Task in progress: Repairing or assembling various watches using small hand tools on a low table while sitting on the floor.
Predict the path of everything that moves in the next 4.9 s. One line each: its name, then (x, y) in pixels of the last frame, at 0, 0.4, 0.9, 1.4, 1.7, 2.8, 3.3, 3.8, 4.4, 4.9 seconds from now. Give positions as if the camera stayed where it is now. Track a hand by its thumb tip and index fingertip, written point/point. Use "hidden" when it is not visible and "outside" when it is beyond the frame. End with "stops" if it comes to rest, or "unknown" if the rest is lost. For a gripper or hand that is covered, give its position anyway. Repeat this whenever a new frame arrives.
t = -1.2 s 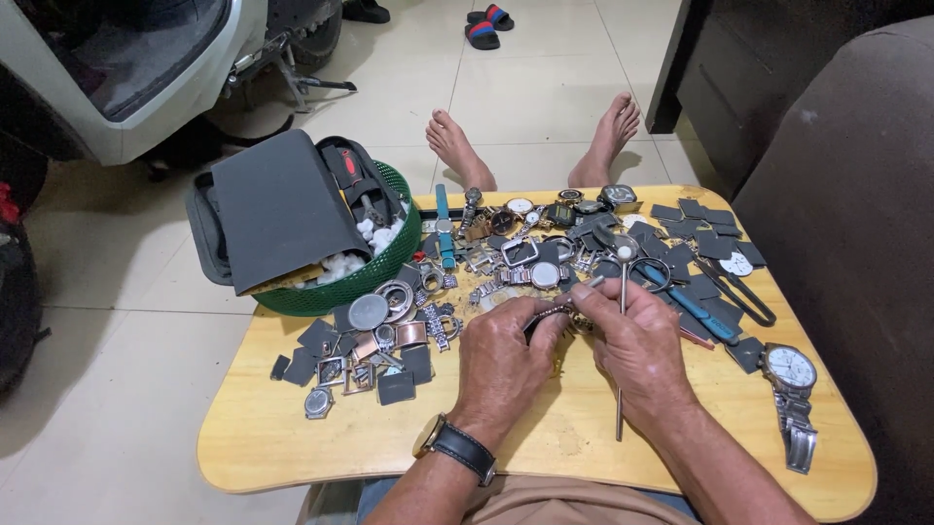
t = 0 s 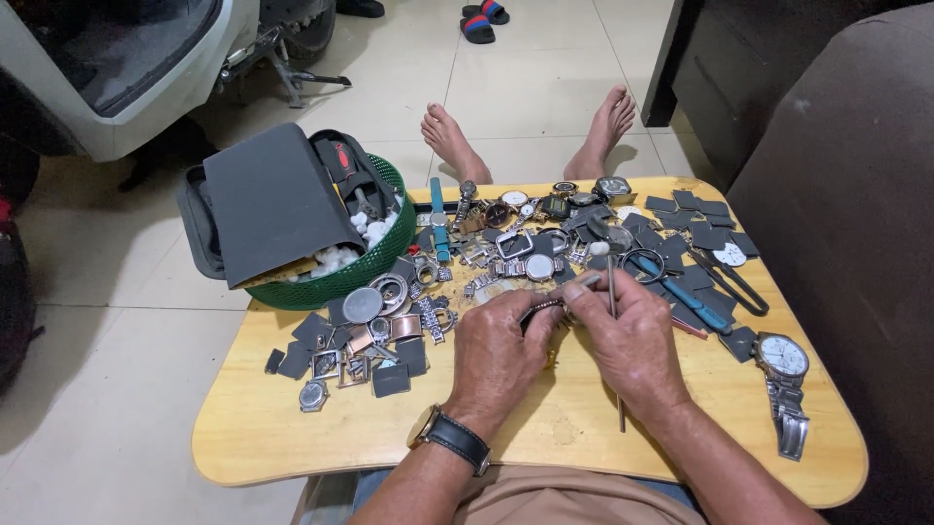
metal-link wristwatch with gold-toned case: (553, 305) (538, 305) (546, 303) (548, 302) (545, 304) (555, 307) (552, 307) (551, 305) (561, 301) (533, 303)
small watchmaker's hammer with thin metal handle: (616, 335) (593, 309) (607, 335) (608, 338) (599, 319) (617, 341) (615, 341) (616, 340) (623, 337) (607, 346)
left hand: (552, 309)/(552, 303) (544, 313)/(553, 305) (553, 313)/(551, 309) (549, 313)/(553, 306) (545, 314)/(551, 304) (553, 310)/(557, 300) (550, 318)/(552, 303) (554, 317)/(552, 304) (540, 295)/(545, 289) (525, 270)/(532, 274)
right hand: (571, 291)/(570, 288) (556, 287)/(556, 290) (567, 290)/(566, 310) (578, 286)/(571, 300) (565, 291)/(566, 301) (580, 286)/(577, 307) (575, 291)/(574, 311) (574, 295)/(573, 310) (593, 282)/(585, 299) (553, 314)/(555, 307)

